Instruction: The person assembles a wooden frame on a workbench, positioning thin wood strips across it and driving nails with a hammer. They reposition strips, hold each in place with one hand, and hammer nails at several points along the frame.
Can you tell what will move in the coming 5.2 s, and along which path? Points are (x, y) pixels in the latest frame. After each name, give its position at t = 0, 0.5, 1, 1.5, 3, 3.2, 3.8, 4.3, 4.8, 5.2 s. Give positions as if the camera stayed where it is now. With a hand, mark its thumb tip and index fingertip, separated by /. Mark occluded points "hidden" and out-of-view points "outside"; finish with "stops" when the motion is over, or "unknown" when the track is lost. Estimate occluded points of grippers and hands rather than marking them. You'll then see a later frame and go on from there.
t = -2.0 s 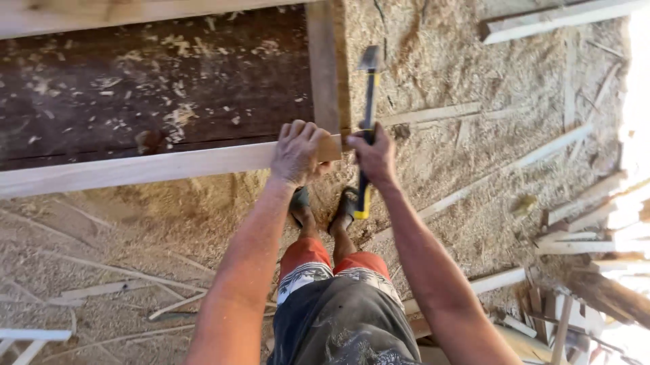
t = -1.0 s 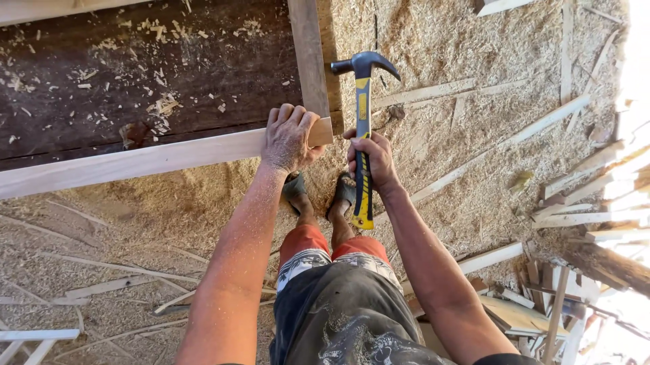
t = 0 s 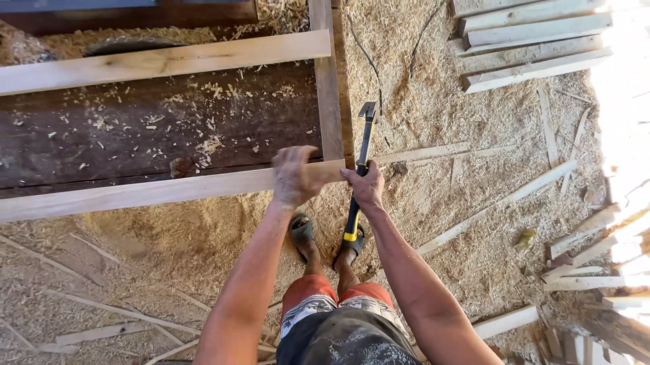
yellow and black claw hammer: (364, 154) (360, 154) (372, 158) (327, 158) (327, 182) (317, 182) (331, 177) (319, 175) (315, 165) (326, 168)
long pale wood strip: (173, 190) (161, 199) (101, 230) (83, 232) (67, 171) stops
left hand: (323, 185)/(311, 159) (250, 277)/(249, 270) (279, 261)/(277, 256) (255, 266)/(254, 260) (285, 155)/(282, 152) (287, 158)/(285, 154) (282, 156)/(280, 149) (268, 151)/(265, 146) (269, 143)/(264, 138) (263, 141)/(260, 135)
right hand: (343, 169)/(356, 170) (344, 165)/(357, 165) (354, 167)/(366, 166) (313, 169)/(324, 168) (324, 207)/(329, 197) (324, 204)/(333, 204) (331, 202)/(339, 201) (330, 197)/(334, 188) (324, 191)/(337, 194) (326, 191)/(337, 193)

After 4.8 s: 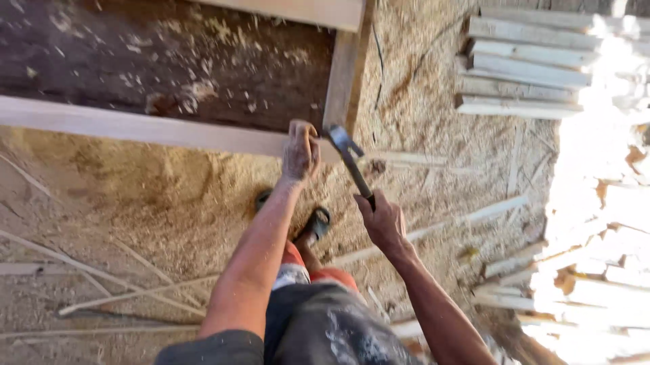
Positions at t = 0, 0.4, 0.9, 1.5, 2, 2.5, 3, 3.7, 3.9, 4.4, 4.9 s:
yellow and black claw hammer: (353, 170) (362, 176) (347, 181) (339, 190) (324, 195) (325, 188) (326, 186) (362, 189) (364, 190) (363, 230) (371, 212)
small steel nail: (306, 120) (295, 107) stops
left hand: (312, 136)/(311, 131) (307, 133)/(309, 126) (314, 142)/(312, 130) (265, 7)/(264, 2) outside outside outside outside/(257, 1) (239, 42)/(239, 36) (287, 29)/(284, 6) (263, 69)/(269, 67)
right hand: (359, 200)/(369, 205) (358, 199)/(366, 204) (348, 207)/(356, 215) (335, 206)/(339, 216) (317, 210)/(322, 219) (320, 203)/(325, 215) (322, 200)/(325, 213) (351, 193)/(348, 211) (353, 200)/(352, 220) (351, 249)/(353, 266) (356, 230)/(357, 247)

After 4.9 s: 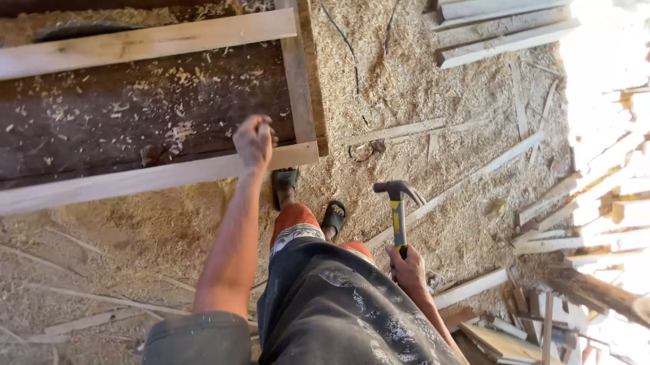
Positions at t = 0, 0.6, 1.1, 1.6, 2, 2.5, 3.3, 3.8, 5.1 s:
yellow and black claw hammer: (398, 223) (364, 203) (348, 191) (333, 184) (356, 183) (337, 169) (414, 251) (336, 182) (371, 210)
small steel nail: hidden (289, 175) (291, 177) (285, 176) (269, 181) stops
left hand: (262, 122)/(267, 117) (301, 156)/(298, 154) (305, 159)/(302, 157) (301, 154)/(300, 151) (269, 148)/(266, 139) (263, 141)/(261, 151) (264, 140)/(262, 150) (263, 139)/(261, 148) (234, 57)/(214, 11)
right hand: (388, 245)/(393, 259) (361, 231)/(368, 232) (350, 214)/(359, 215) (343, 203)/(354, 206) (356, 211)/(366, 215) (348, 205)/(357, 212) (371, 222)/(369, 218) (354, 201)/(359, 204) (347, 233)/(350, 245)

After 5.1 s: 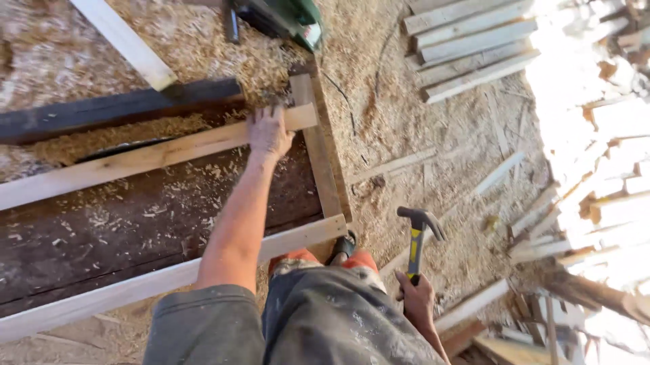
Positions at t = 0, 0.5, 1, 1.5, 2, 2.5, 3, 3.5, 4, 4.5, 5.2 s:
yellow and black claw hammer: (416, 248) (427, 240) (496, 221) (492, 185) (459, 160) (439, 152) (422, 157) (403, 157) (436, 147) (429, 134) (424, 132)
long pale wood strip with a knot: (159, 155) (159, 155) (159, 155) (159, 155) (159, 155) (159, 155) (159, 155) (159, 155) (224, 162) (237, 179) (243, 187)
small steel nail: hidden hidden hidden (364, 148) (365, 146) (363, 144) (373, 147) (383, 145) (393, 144) stops
left hand: (291, 133)/(277, 102) (285, 106)/(279, 101) (327, 120)/(323, 121) (365, 149)/(356, 140) (366, 144)/(361, 145) (365, 143)/(361, 142) (370, 148)/(366, 145) (371, 145)/(366, 144) (378, 166)/(368, 136) (383, 165)/(382, 137) (381, 164)/(377, 136)
right hand: (398, 272)/(401, 283) (416, 265)/(421, 277) (487, 244)/(493, 255) (484, 210)/(486, 213) (466, 186)/(463, 186) (453, 182)/(446, 179) (433, 178)/(437, 181) (418, 178)/(427, 181) (423, 168)/(424, 167) (422, 153)/(416, 142) (418, 154)/(413, 144)

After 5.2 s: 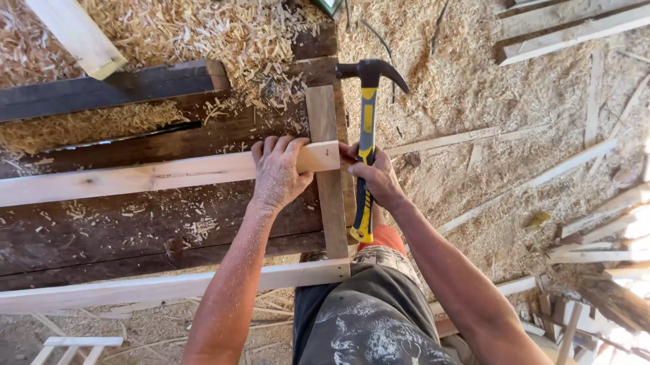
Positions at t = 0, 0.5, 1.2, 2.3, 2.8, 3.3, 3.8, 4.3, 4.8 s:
yellow and black claw hammer: (367, 137) (363, 127) (363, 123) (348, 124) (368, 201) (394, 192) (410, 248) (354, 171) (350, 177)
long pale wood strip with a knot: (171, 174) (171, 169) (170, 168) (154, 175) (162, 166) stops
left hand: (308, 174)/(304, 139) (306, 173)/(305, 142) (302, 170)/(300, 136) (297, 122)/(292, 127) (304, 130)/(302, 124) (305, 126)/(306, 118) (307, 125)/(308, 122) (300, 124)/(300, 119) (304, 123)/(301, 118)
right hand: (354, 167)/(352, 151) (337, 155)/(347, 147) (334, 151)/(344, 143) (328, 149)/(340, 146) (371, 230)/(376, 229) (379, 223)/(377, 225) (368, 227)/(369, 226) (358, 202)/(362, 216) (349, 200)/(357, 209)

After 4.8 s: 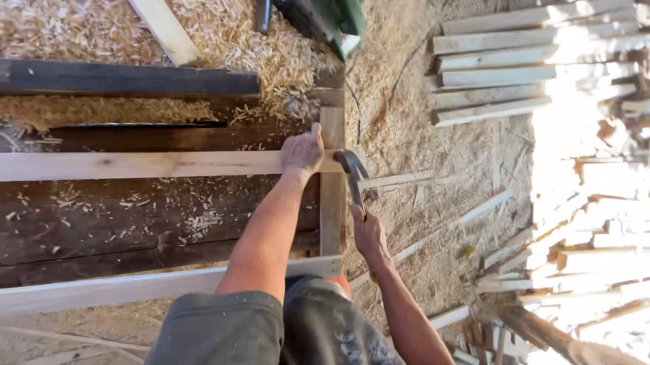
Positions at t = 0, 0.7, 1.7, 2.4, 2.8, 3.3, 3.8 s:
yellow and black claw hammer: (354, 188) (345, 197) (365, 197) (405, 252) (415, 263) (366, 184) (407, 197)
small steel nail: hidden hidden (338, 157) (356, 162) stops
left hand: (317, 141)/(315, 137) (261, 111)/(256, 107) (332, 158)/(332, 152) (315, 138)/(307, 139) stops
right hand: (356, 206)/(357, 218) (346, 202)/(346, 222) (367, 220)/(359, 236) (386, 231)/(378, 232) (392, 242)/(382, 238) (376, 205)/(374, 220) (390, 205)/(384, 220)

